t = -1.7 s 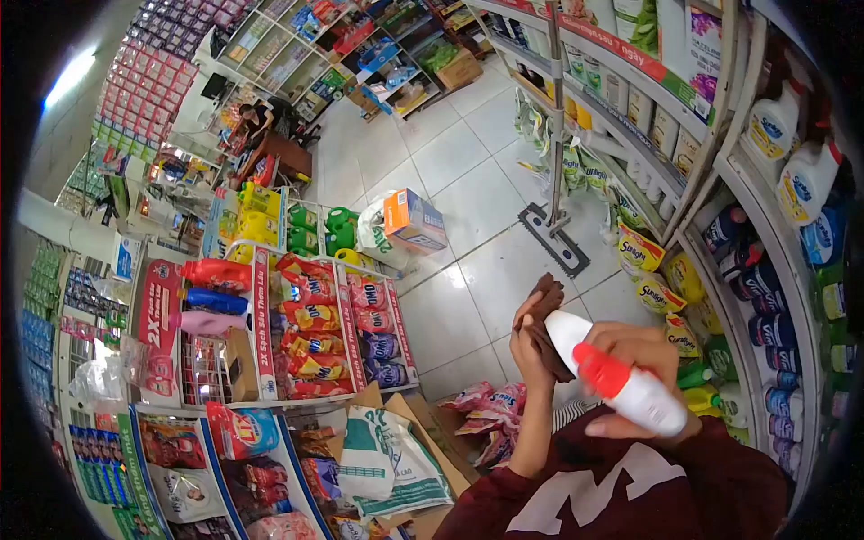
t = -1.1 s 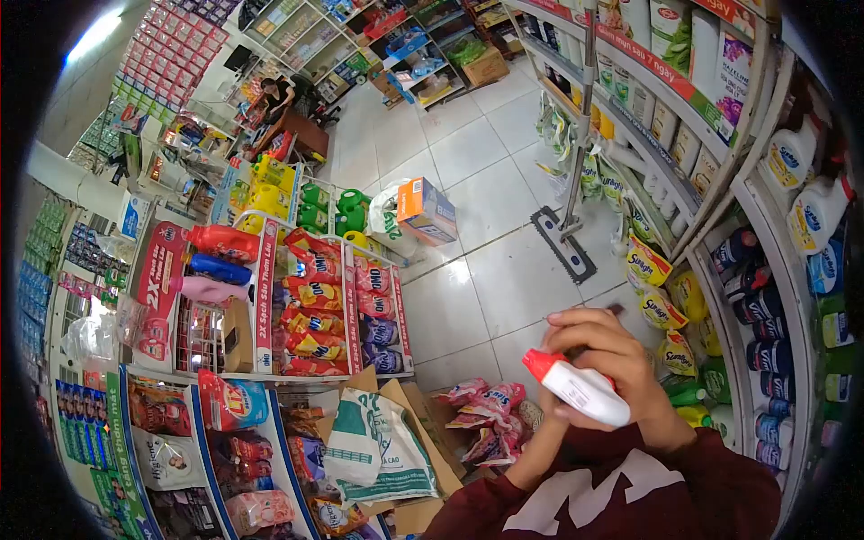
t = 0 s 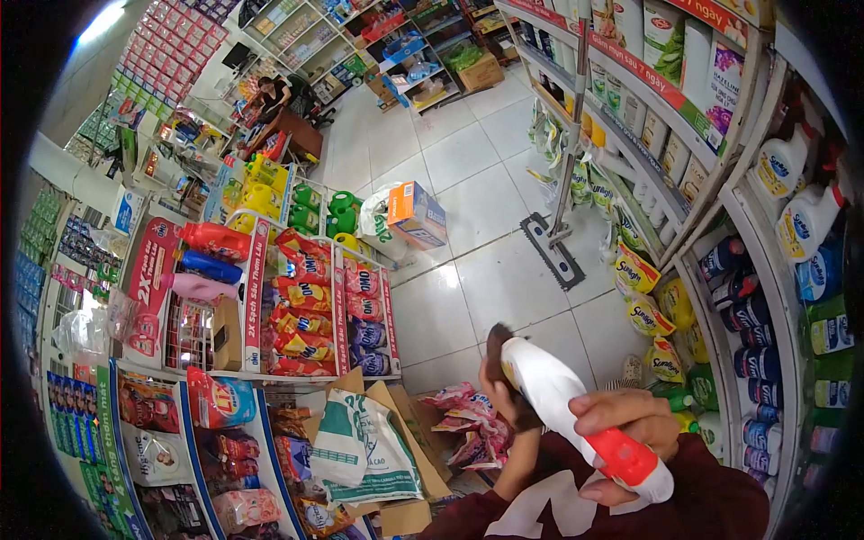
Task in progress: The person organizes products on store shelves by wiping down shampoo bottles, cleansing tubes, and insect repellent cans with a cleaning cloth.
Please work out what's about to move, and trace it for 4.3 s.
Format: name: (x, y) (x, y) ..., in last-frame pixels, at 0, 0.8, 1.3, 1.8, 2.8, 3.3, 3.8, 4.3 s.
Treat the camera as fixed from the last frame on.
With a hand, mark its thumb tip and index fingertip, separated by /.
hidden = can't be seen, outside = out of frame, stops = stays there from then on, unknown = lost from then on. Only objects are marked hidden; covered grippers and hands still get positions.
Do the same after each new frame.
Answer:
white spray bottle with red trigger: (574, 409) (606, 366) (609, 388) (592, 434) (575, 403) (596, 403) (698, 363) (824, 191)
brown cleaning cloth: (502, 364) (513, 392) (534, 440) (562, 423) (543, 434) (528, 378) (592, 367) (644, 360)
left hand: (494, 384)/(496, 353) (485, 446)/(500, 393) (537, 384)/(549, 382) (599, 374)/(621, 391) (527, 386)/(568, 378) (508, 360)/(533, 349) (576, 323)/(586, 339) (618, 327)/(627, 344)
right hand: (571, 500)/(598, 455) (697, 272)/(668, 246) (695, 342)/(668, 273) (643, 398)/(618, 369) (652, 383)/(646, 344) (636, 366)/(624, 343) (678, 381)/(681, 361) (844, 217)/(827, 193)

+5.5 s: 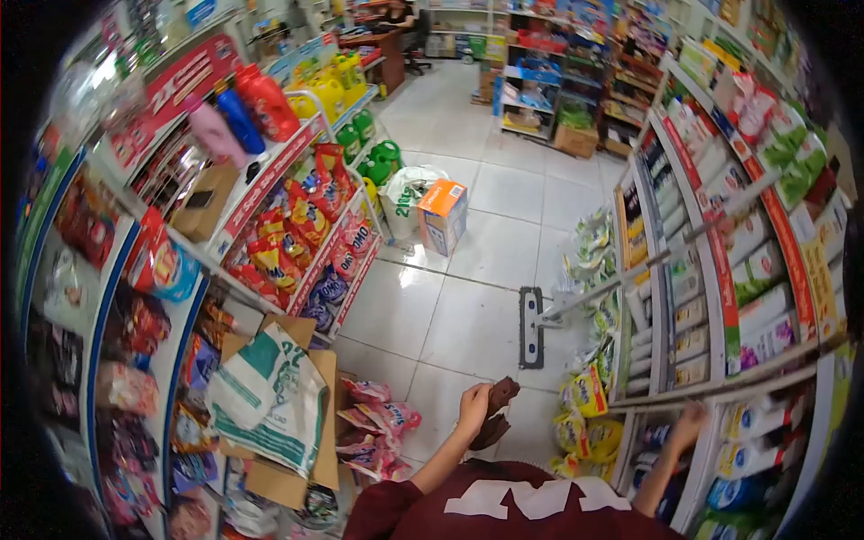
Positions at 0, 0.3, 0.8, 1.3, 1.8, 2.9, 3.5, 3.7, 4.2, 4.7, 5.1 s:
brown cleaning cloth: (495, 409) (518, 405) (516, 334) (574, 237) (574, 148) (677, 82) (669, 67) (685, 94) (664, 73) (653, 62) (637, 76)
white and green Hazeline tube: hidden hidden hidden hidden hidden (684, 47) (686, 51) (674, 41) (658, 71) (645, 63) (634, 54)
left hand: (488, 383)/(498, 388) (509, 375)/(520, 376) (598, 208)/(605, 211) (640, 73)/(654, 95) (578, 21)/(586, 32) (671, 54)/(672, 51) (684, 60)/(687, 62) (672, 51)/(672, 48) (649, 73)/(653, 75) (634, 66)/(640, 68) (626, 58)/(630, 60)
right hand: (692, 405)/(697, 402) (510, 423)/(513, 395) (519, 348)/(526, 335) (580, 237)/(575, 232) (586, 148)/(582, 150) (670, 84)/(676, 82) (667, 70)/(670, 69) (684, 95)/(694, 95) (674, 68)/(683, 77) (651, 58)/(666, 66) (633, 71)/(640, 81)

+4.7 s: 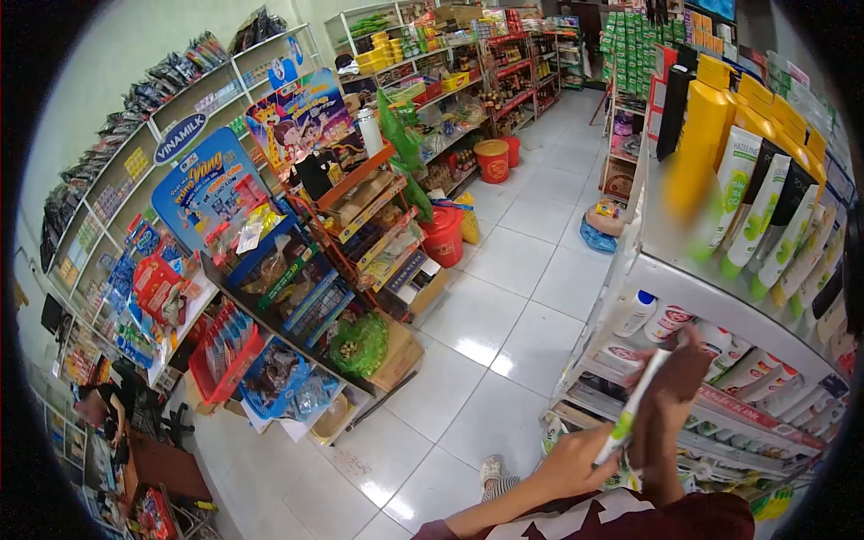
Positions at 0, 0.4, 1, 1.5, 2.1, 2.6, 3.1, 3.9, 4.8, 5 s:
brown cleaning cloth: (671, 391) (561, 395) (518, 379) (508, 337) (444, 404) (476, 371) (470, 420) (457, 449) (559, 449) (609, 469)
white and green Hazeline tube: (630, 409) (513, 366) (477, 385) (445, 420) (438, 421) (463, 420) (454, 430) (410, 453) (512, 418) (548, 430)
left hand: (614, 458)/(617, 425) (517, 415)/(506, 384) (496, 428)/(485, 409) (476, 451)/(467, 426) (453, 444)/(459, 431) (460, 432)/(488, 440) (454, 451)/(460, 446) (412, 439)/(401, 420) (512, 407)/(521, 403) (546, 419)/(547, 412)
right hand: (652, 380)/(681, 331) (549, 404)/(565, 381) (499, 398)/(510, 366) (491, 346)/(484, 327) (464, 413)/(421, 405) (477, 381)/(449, 358) (453, 435)/(444, 428) (447, 483)/(440, 465) (569, 473)/(577, 451) (622, 489)/(630, 475)

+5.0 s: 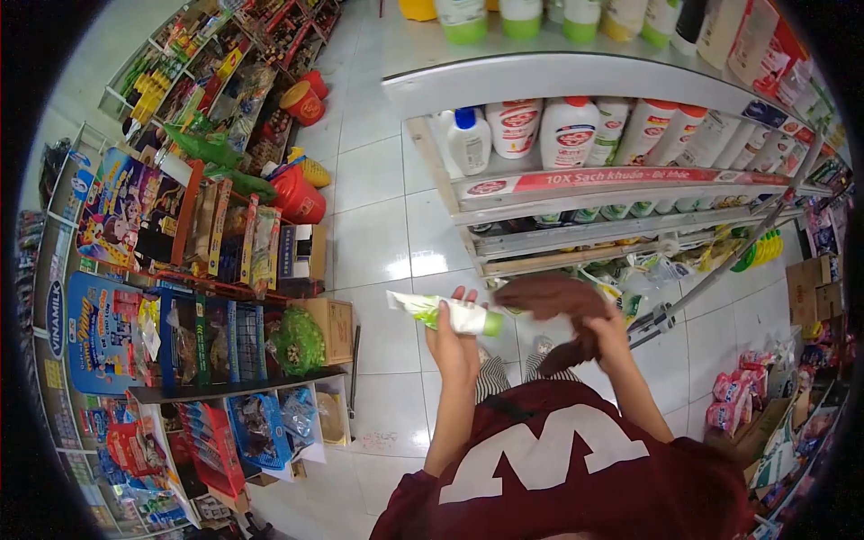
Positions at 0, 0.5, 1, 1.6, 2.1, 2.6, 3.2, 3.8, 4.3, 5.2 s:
brown cleaning cloth: (553, 308) (670, 286) (597, 292) (537, 213) (558, 269) (538, 297) (526, 295) (524, 302) (536, 304) (524, 302)
white and green Hazeline tube: (443, 315) (522, 317) (546, 307) (536, 253) (460, 258) (486, 244) (373, 232) outside stops
white and green Hazeline tube: (462, 16) (462, 16) (462, 16) (462, 16) (462, 16) (462, 16) (462, 16) (462, 16) (462, 16) (407, 1)
left hand: (439, 304)/(442, 294) (528, 329)/(511, 308) (554, 319)/(541, 310) (542, 264)/(531, 254) (463, 270)/(454, 264) (510, 269)/(481, 254) (408, 216)/(361, 229) (394, 19)/(360, 6) (405, 38)/(375, 23) (442, 62)/(400, 52)
right hand: (582, 320)/(581, 301) (680, 290)/(679, 276) (612, 315)/(609, 275) (552, 254)/(547, 195) (576, 249)/(562, 249) (528, 277)/(512, 274) (522, 270)/(519, 274) (518, 282)/(514, 284) (529, 284)/(527, 287) (536, 268)/(522, 276)

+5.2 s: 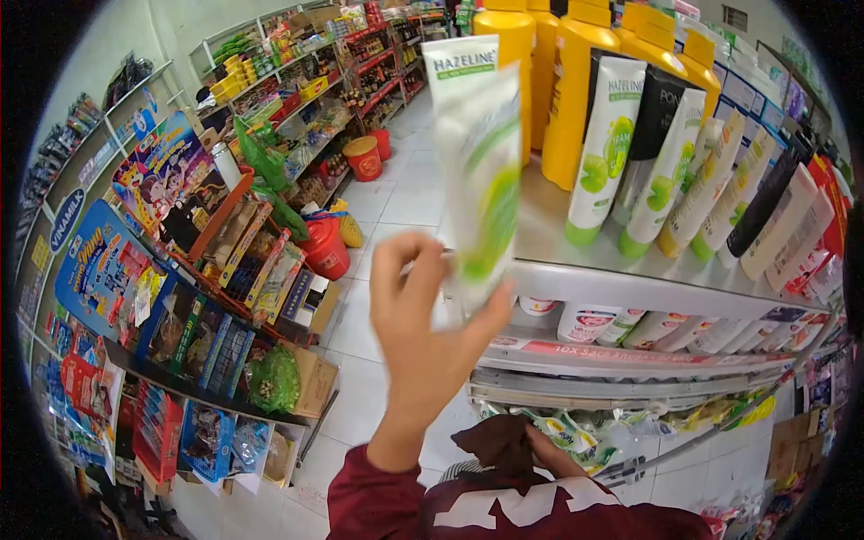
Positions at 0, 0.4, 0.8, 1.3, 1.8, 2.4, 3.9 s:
brown cleaning cloth: (497, 445) (490, 376) (460, 420) (459, 426) (474, 424) (483, 430) (474, 470)
white and green Hazeline tube: (483, 189) (469, 382) (430, 389) (434, 408) (463, 384) (424, 419) (519, 151)
left hand: (491, 279)/(456, 255) (492, 430)/(462, 399) (446, 445)/(436, 405) (430, 468)/(430, 421) (421, 454)/(402, 394) (374, 412)/(397, 383) (541, 210)/(499, 173)
right hand: (518, 420)/(503, 421) (491, 374)/(502, 311) (446, 418)/(475, 333) (444, 423)/(445, 375) (465, 432)/(469, 388) (478, 420)/(466, 394) (476, 486)/(469, 474)

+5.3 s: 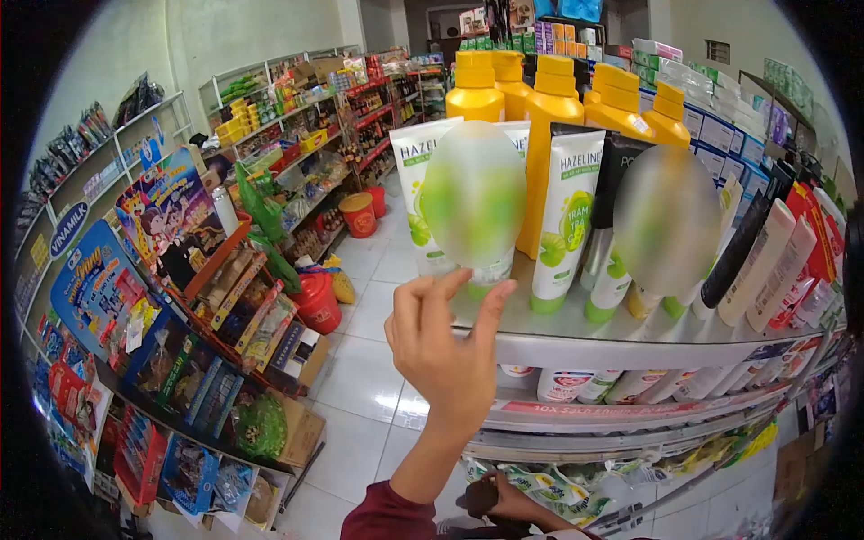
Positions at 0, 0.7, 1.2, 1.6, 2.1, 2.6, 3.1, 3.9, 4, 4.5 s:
brown cleaning cloth: (478, 498) (505, 499) (471, 435) (478, 460) (502, 458) (496, 450) (511, 469) (491, 423) (487, 429) (406, 525)
white and green Hazeline tube: (566, 223) (537, 337) (456, 459) (458, 452) (481, 494) (482, 476) (492, 476) (449, 480) (440, 483) (398, 498)
left hand: (504, 291)/(465, 273) (520, 375)/(484, 360) (466, 493)/(458, 470) (473, 488)/(463, 466) (480, 492)/(490, 499) (497, 495)/(475, 483) (491, 507)/(497, 503) (452, 519)/(460, 517) (439, 519)/(447, 518) (388, 522)/(405, 512)
right hand: (480, 509)/(485, 480) (511, 485)/(502, 473) (464, 446)/(482, 378) (472, 468)/(471, 451) (495, 468)/(495, 453) (487, 458)/(487, 451) (504, 463)/(496, 459) (475, 438)/(485, 416) (480, 447)/(489, 425) (381, 520)/(378, 503)

